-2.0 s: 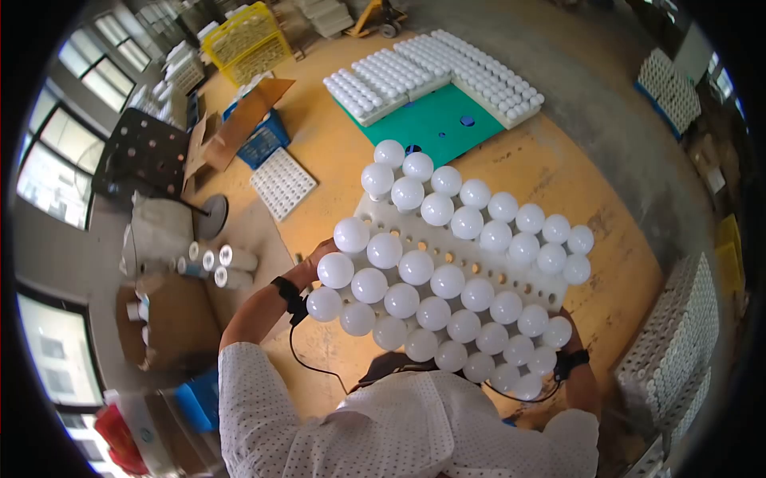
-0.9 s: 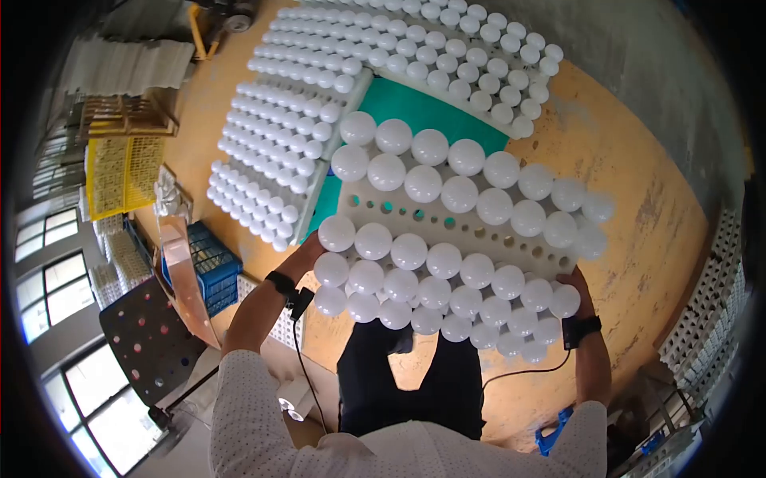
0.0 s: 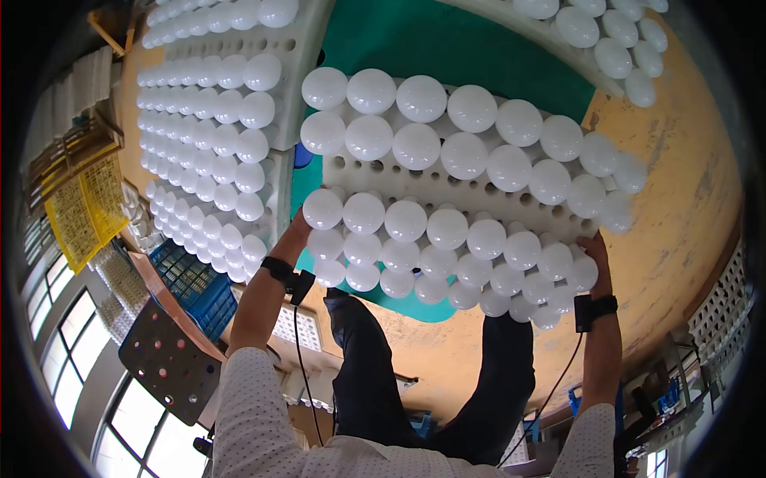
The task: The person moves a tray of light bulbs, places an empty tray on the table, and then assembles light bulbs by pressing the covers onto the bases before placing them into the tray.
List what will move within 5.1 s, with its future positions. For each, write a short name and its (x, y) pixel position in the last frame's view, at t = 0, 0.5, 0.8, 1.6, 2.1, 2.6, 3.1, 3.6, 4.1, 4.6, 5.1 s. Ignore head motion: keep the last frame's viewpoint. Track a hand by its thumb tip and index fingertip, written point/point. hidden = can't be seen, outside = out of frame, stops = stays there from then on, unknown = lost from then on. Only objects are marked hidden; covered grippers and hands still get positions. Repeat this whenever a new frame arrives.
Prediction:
foam tray full of light bulbs: (457, 195) (445, 191) (444, 175) (454, 99) (412, 183) (412, 183) (412, 183) hidden hidden hidden hidden
white perforated foam tray: (297, 326) (297, 326) (297, 326) (297, 326) (297, 326) (297, 326) (297, 326) (297, 326) (286, 359) (377, 433) (506, 460)
left hand: (315, 191)/(330, 189) (338, 248)/(354, 241) (332, 243)/(351, 233) (337, 174)/(353, 167) (329, 373)/(339, 361) (418, 448)/(423, 439) (470, 470)/(476, 469) outside outside (488, 473)/(493, 467) outside
right hand: (582, 240)/(582, 219) (571, 271)/(574, 253) (559, 279)/(564, 260) (543, 247)/(551, 231) (587, 336)/(588, 323) (553, 394)/(558, 374) (357, 378)/(354, 368) (341, 305)/(338, 303) (295, 386)/(292, 386) outside outside

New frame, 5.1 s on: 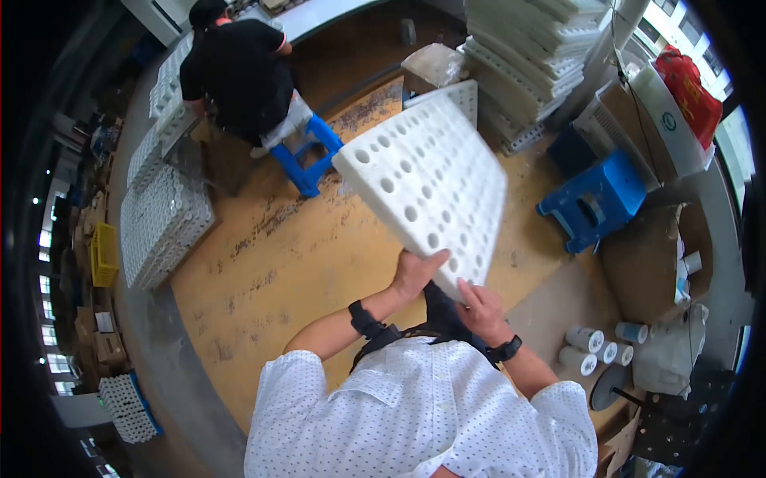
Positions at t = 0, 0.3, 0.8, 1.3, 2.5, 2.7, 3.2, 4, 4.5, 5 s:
white perforated foam tray: (431, 191) (360, 123) (320, 33) (357, 10) (395, 32) stops
white perforated foam tray: (455, 102) (455, 102) (444, 110) (466, 136) outside outside outside outside outside outside
left hand: (443, 255)/(438, 236) (349, 163)/(351, 149) (299, 42)/(297, 40) (330, 5)/(332, 7) outside outside outside outside outside outside
right hand: (462, 303)/(461, 282) (453, 183)/(455, 168) (426, 104)/(443, 112) (466, 134)/(482, 138) outside outside outside outside outside outside

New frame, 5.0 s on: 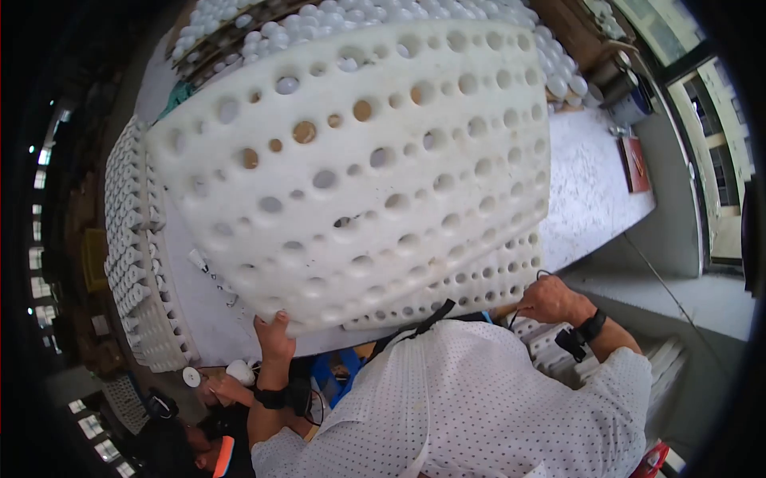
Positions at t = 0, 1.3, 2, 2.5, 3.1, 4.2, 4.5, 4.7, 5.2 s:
white perforated foam tray: (359, 173) outside outside (414, 3) (344, 74) (406, 31) (409, 48) (420, 5) (457, 119)
cardboard sheet with bulb covers: (395, 18) (395, 18) (337, 83) (348, 85) (373, 102) (407, 94) stops
left hand: (279, 309)/(268, 284) (289, 141)/(273, 138) (283, 142)/(281, 144) (288, 154)/(284, 153) (307, 115)/(294, 107) (331, 202)/(312, 188) (345, 249)/(325, 235) (350, 266)/(326, 250) (367, 240)/(337, 191)
right hand: (523, 314)/(522, 309) outside outside outside (415, 10)/(409, 6) (505, 20)/(485, 3) (513, 32)/(494, 17) outside (623, 73)/(598, 20)

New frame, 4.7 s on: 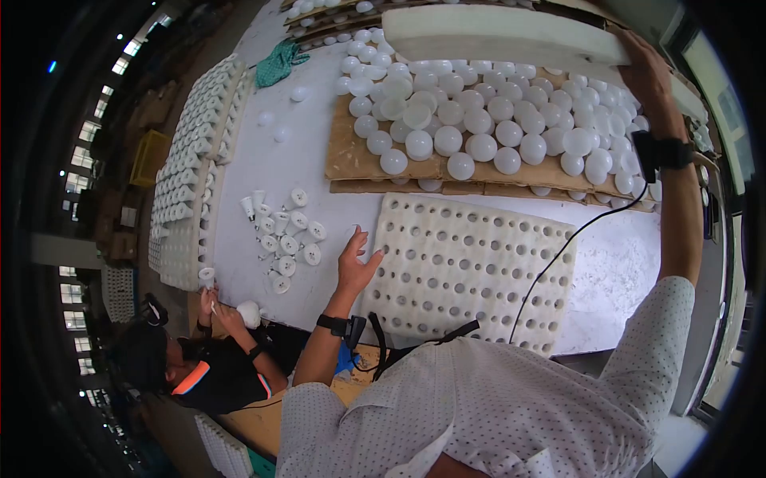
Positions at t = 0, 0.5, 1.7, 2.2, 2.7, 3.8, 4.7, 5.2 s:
white perforated foam tray: (515, 38) (511, 155) (468, 253) (476, 262) (459, 266) (450, 266) stops
white LED bulb base: (279, 283) (279, 283) (279, 283) (279, 283) (279, 283) (307, 292) (369, 328) (375, 333)
white dome bulb cover: (461, 166) (461, 166) (461, 166) (461, 166) (461, 166) (455, 277) (407, 318) (396, 331)
left hand: (378, 254)/(363, 233) (395, 233)/(387, 184) (371, 253)/(369, 255) (375, 276)/(371, 276) (372, 297)/(371, 298) (315, 298)/(307, 284) (387, 341)/(396, 318) (389, 345)/(394, 324)
right hand: (624, 59)/(616, 27) (674, 159)/(664, 100) (629, 368)/(638, 363) (551, 333)/(549, 323) (573, 287)/(586, 270) (459, 290)/(466, 249) (411, 336)/(412, 288) (403, 348)/(392, 304)

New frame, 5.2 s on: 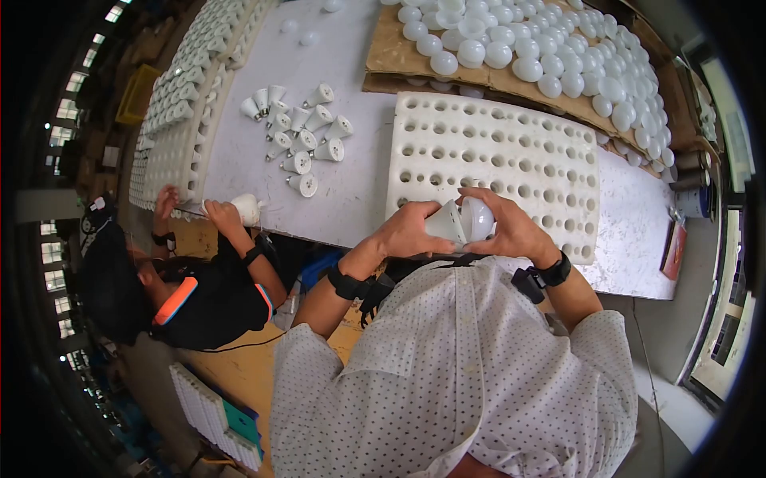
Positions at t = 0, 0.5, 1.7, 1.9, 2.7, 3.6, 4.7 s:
white LED bulb base: (444, 223) (446, 228) (390, 194) (397, 186) (410, 103) stops
white LED bulb base: (303, 185) (303, 185) (303, 185) (303, 185) (320, 201) (414, 200) (406, 213)
white dome bulb cover: (476, 219) (472, 230) (407, 181) (410, 164) (407, 89) stops
white dome bulb cover: (444, 63) (444, 63) (444, 63) (444, 63) (449, 66) (455, 185) (439, 202)
left hand: (452, 246)/(450, 224) (459, 251)/(455, 225) (404, 188)/(410, 196) (388, 186)/(399, 193) (305, 205)/(304, 189) (429, 223)/(432, 204) (420, 235)/(421, 215)
right hand: (471, 249)/(462, 191) (458, 254)/(454, 201) (409, 213)/(401, 160) (412, 189)/(412, 143) (454, 82)/(449, 52) (452, 216)/(446, 157) (435, 233)/(427, 180)

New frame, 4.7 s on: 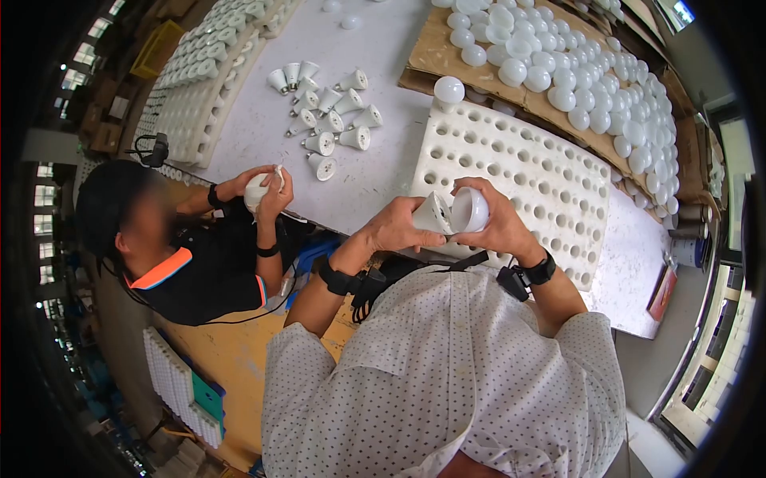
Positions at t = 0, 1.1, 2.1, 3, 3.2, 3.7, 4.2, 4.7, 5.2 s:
white LED bulb base: (431, 215) (437, 224) (488, 113) (483, 106) stops
white LED bulb base: (322, 166) (322, 166) (318, 165) (334, 189) (339, 189) (417, 209) (472, 212) (458, 205) (458, 219)
white dome bulb cover: (469, 210) (456, 228) (505, 107) (486, 91) stops
white dome bulb cover: hidden hidden hidden (549, 70) (538, 161) (509, 179) (509, 204) (484, 208) (475, 228)
left hand: (443, 241)/(444, 220) (454, 237)/(444, 221) (324, 172)/(318, 156) (331, 207)/(324, 188) (350, 206)/(337, 191) (420, 225)/(423, 199) (467, 245)/(471, 212) (459, 239)/(459, 214) (457, 254)/(454, 228)
right hand: (457, 241)/(458, 185) (447, 243)/(442, 199) (499, 128)/(510, 96) (541, 74)/(550, 73) (536, 171)/(537, 144) (502, 193)/(508, 164) (509, 226)/(506, 173) (475, 240)/(473, 181) (463, 254)/(459, 200)

